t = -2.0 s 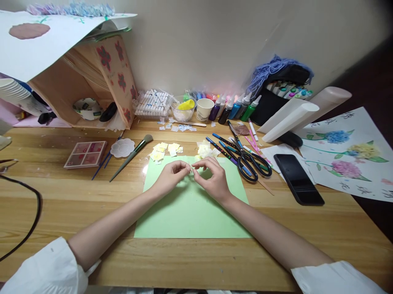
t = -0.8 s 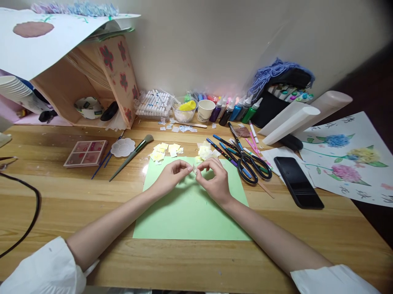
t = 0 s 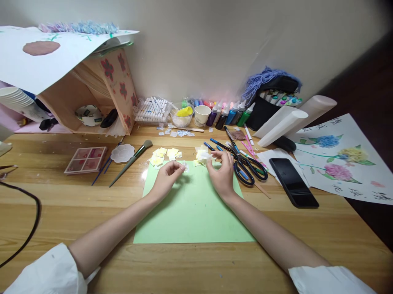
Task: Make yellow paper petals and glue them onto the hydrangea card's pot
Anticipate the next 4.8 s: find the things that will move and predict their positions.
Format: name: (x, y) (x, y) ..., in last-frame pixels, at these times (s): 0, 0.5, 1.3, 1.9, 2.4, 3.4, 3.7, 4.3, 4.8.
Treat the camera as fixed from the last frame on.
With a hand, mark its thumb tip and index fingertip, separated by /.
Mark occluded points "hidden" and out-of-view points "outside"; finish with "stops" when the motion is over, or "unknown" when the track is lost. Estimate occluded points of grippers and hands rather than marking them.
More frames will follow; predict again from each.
small yellow paper square: hidden (179, 159) (188, 165) (189, 174) stops
left hand: (186, 166)/(183, 171) (179, 162)/(179, 164) (186, 165)/(185, 168) (189, 175)/(188, 175) stops
right hand: (211, 161)/(211, 156) (201, 164)/(200, 167) (194, 172)/(192, 168) (193, 174)/(193, 178) (192, 175)/(191, 176) (195, 173)/(196, 177) (194, 174)/(191, 174) (194, 175)/(192, 179) (193, 175)/(192, 180)

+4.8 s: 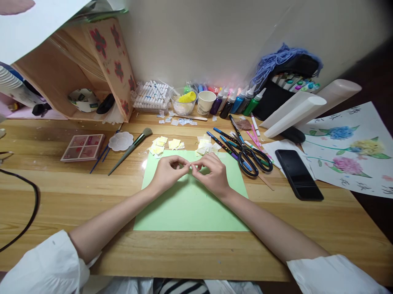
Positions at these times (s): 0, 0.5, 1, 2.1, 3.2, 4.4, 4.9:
small yellow paper square: (190, 167) (191, 166) (191, 167) (191, 168) (189, 158) hidden hidden
small yellow paper square: hidden hidden hidden hidden hidden (176, 150) (190, 164)
left hand: (190, 166)/(190, 167) (191, 166)/(190, 167) (189, 167)/(189, 168) (190, 167)/(189, 170) (186, 162)/(185, 165) (176, 151)/(176, 153) (191, 164)/(188, 165)
right hand: (194, 165)/(193, 170) (194, 164)/(194, 169) (194, 165)/(195, 170) (194, 165)/(193, 169) (194, 162)/(193, 155) (197, 161)/(195, 160) (194, 164)/(192, 165)

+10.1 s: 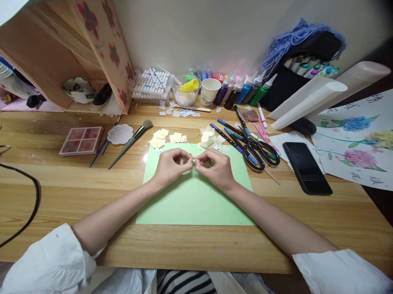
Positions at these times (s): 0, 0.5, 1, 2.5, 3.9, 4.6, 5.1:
small yellow paper square: hidden hidden hidden hidden (189, 150) (192, 149) (194, 157)
left hand: (193, 161)/(192, 161) (193, 158)/(193, 159) (191, 159)/(190, 160) (177, 141)/(175, 143) (183, 153)/(183, 155) (186, 148)/(187, 151) (191, 156)/(191, 159)
right hand: (198, 161)/(197, 163) (197, 158)/(198, 161) (197, 159)/(200, 161) (205, 153)/(200, 153) (199, 153)/(199, 156) stops

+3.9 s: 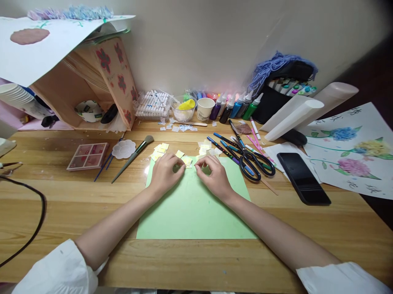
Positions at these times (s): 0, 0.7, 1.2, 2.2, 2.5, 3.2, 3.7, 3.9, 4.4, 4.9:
small yellow paper square: (189, 163) (191, 162) (193, 170) (193, 171) (193, 172) (193, 172) (193, 171) (194, 171) (193, 172) (200, 165)
left hand: (183, 166)/(183, 168) (186, 161)/(186, 164) (190, 169)/(190, 171) (192, 172)/(191, 173) (191, 172)/(188, 175) (191, 172)/(188, 174) (188, 170)/(186, 173) (187, 168)/(186, 171) (189, 170)/(187, 172) (184, 162)/(183, 166)
right hand: (198, 166)/(197, 169) (197, 166)/(197, 168) (196, 167)/(195, 169) (195, 170)/(196, 174) (196, 171)/(198, 175) (195, 171)/(196, 173) (198, 170)/(200, 173) (198, 169)/(200, 172) (197, 171)/(199, 175) (205, 164)/(206, 166)

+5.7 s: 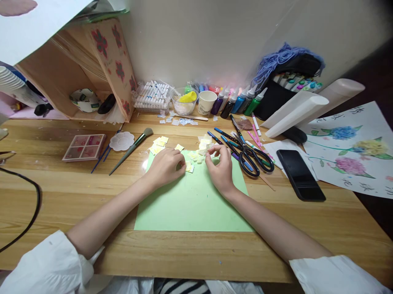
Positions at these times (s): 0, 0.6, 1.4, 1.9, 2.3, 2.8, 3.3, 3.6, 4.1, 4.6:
left hand: (183, 164)/(183, 168) (180, 164)/(181, 167) (187, 161)/(186, 163) (191, 165)/(191, 166) (192, 163)/(191, 164) (192, 161)/(191, 162) stops
right hand: (209, 154)/(209, 152) (200, 160)/(197, 160) (196, 162)/(197, 163) (196, 163)/(197, 165) (196, 163)/(199, 167) (199, 162)/(199, 166) (198, 163)/(199, 166) (198, 163)/(200, 166) (197, 162)/(196, 163) (195, 162)/(193, 163)

